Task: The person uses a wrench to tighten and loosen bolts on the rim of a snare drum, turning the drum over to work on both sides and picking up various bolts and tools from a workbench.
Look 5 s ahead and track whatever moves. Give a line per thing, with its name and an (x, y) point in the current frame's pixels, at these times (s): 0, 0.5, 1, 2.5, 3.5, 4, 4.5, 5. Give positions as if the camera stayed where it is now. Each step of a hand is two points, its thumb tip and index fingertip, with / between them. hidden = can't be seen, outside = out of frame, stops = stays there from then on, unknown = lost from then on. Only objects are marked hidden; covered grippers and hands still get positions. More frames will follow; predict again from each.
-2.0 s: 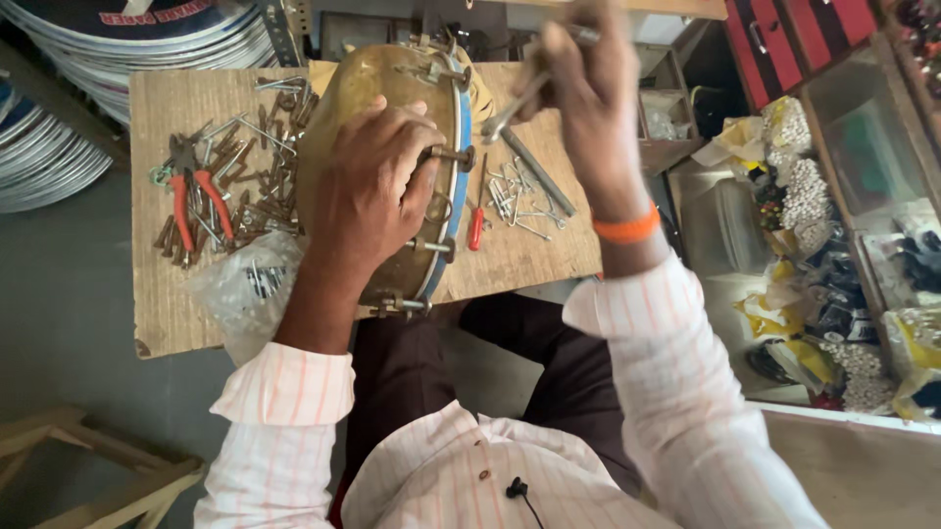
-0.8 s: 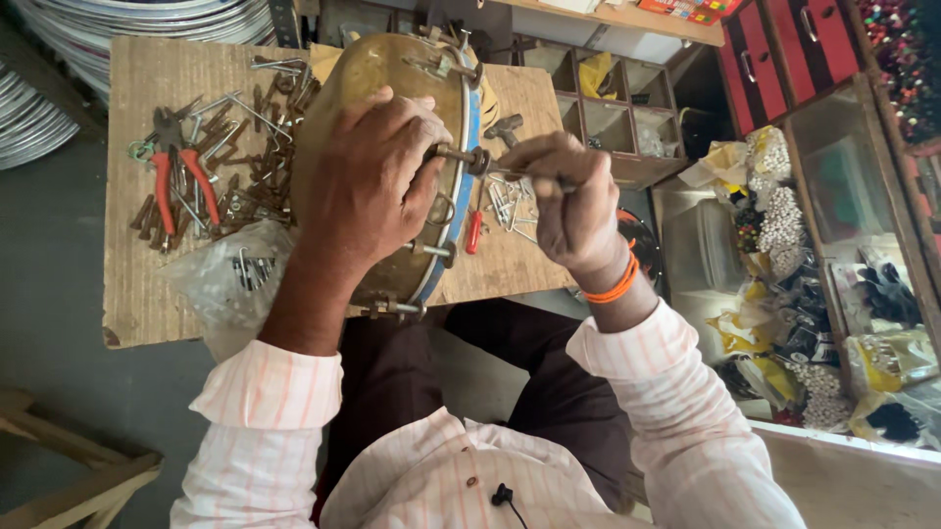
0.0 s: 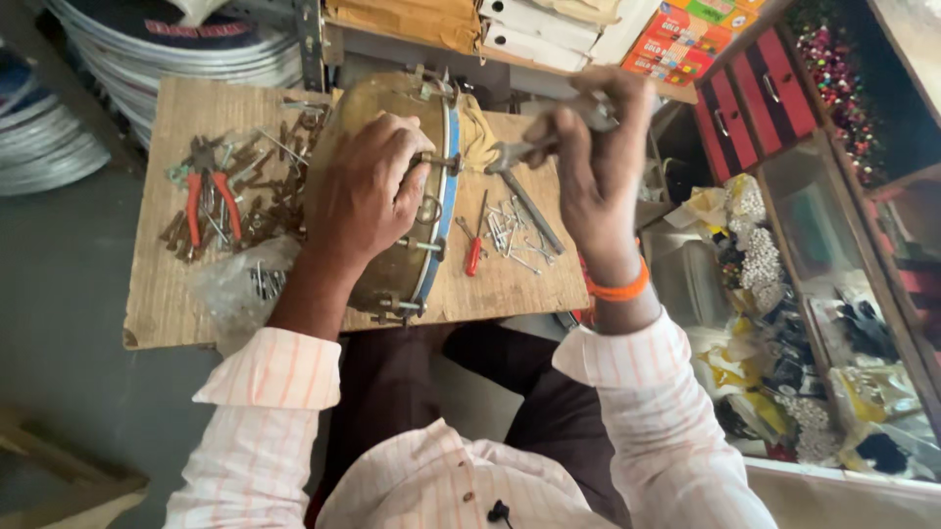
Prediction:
steel open-ended wrench: (547, 138) (515, 186) (477, 209) (487, 204) (505, 159) (523, 132) (511, 189) (488, 206)
left hand: (423, 166)/(421, 147) (428, 170)/(424, 149) (431, 176)/(430, 155) (435, 181)/(434, 158) (429, 182)/(439, 155) (432, 166)/(425, 149) (438, 173)/(434, 152) (445, 184)/(437, 159)
right hand: (556, 114)/(566, 92) (515, 183)/(524, 178) (482, 235)/(485, 228) (503, 218)/(505, 217) (508, 148)/(514, 132) (534, 93)/(534, 91) (523, 187)/(526, 182) (492, 238)/(498, 226)

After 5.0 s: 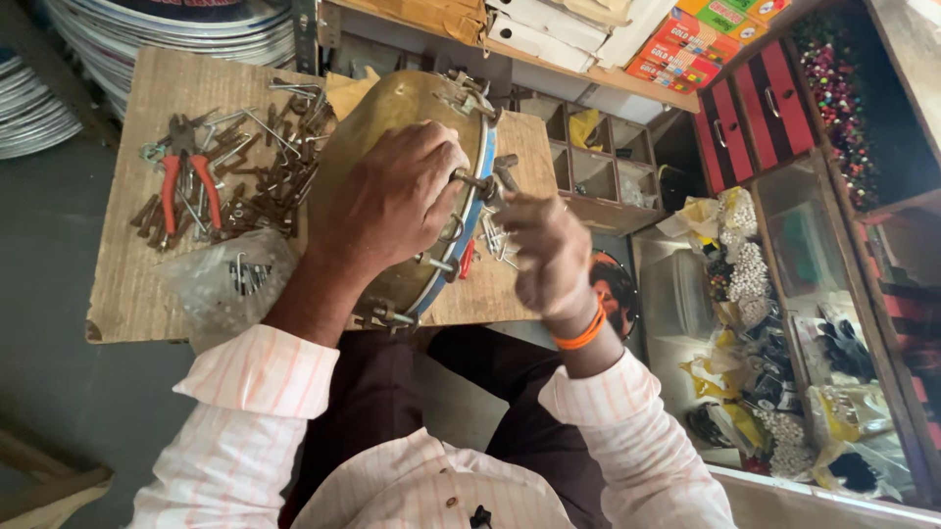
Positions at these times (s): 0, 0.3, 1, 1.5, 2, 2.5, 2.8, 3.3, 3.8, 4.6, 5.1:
steel open-ended wrench: (509, 212) (537, 186) (553, 199) (528, 213) (538, 154) (562, 148) (551, 198) (511, 203) (535, 203) (519, 123) (537, 184)
left hand: (461, 182)/(454, 156) (447, 181)/(457, 151) (454, 175)/(452, 155) (453, 177)/(453, 155) (449, 182)/(461, 146) (451, 171)/(452, 152) (445, 171)/(454, 152) (446, 173)/(451, 152) (448, 189)/(459, 158) (443, 175)/(454, 145) (440, 167)/(442, 146)
right hand: (511, 245)/(516, 233) (562, 188)/(559, 172) (596, 192)/(584, 186) (531, 222)/(539, 209) (579, 130)/(575, 114) (604, 105)/(589, 109) (579, 196)/(576, 189) (521, 216)/(526, 215) (553, 202)/(555, 190) (534, 61)/(524, 70) (564, 172)/(560, 165)

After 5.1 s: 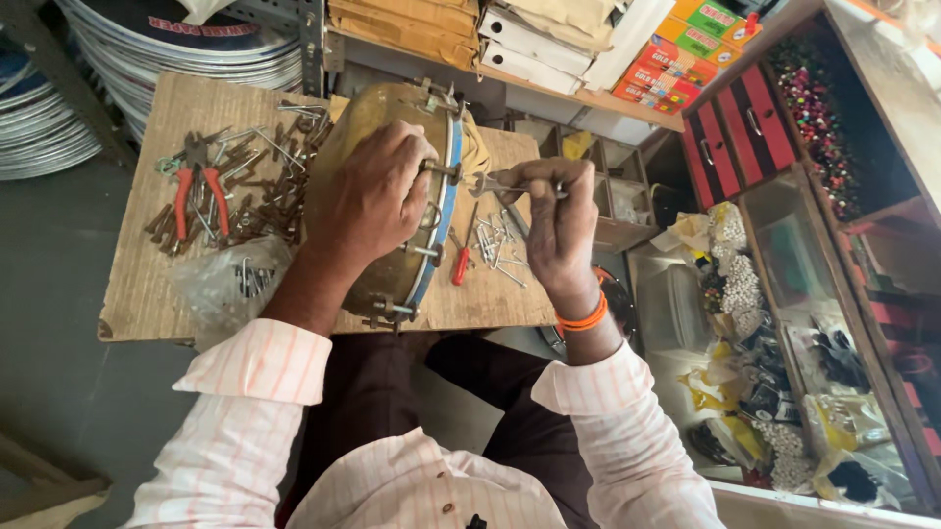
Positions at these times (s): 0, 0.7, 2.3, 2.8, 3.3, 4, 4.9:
brass snare drum with blue rim: (384, 203) (379, 197) (408, 202) (389, 202) (373, 202) (387, 166) (409, 178)
steel open-ended wrench: (518, 188) (503, 174) hidden hidden hidden hidden (432, 295)
right hand: (543, 176)/(539, 170) (509, 176)/(506, 165) (410, 345)/(406, 317) (360, 308)/(352, 293) (326, 292)/(330, 275) (356, 352)/(376, 298) (439, 294)/(432, 271)

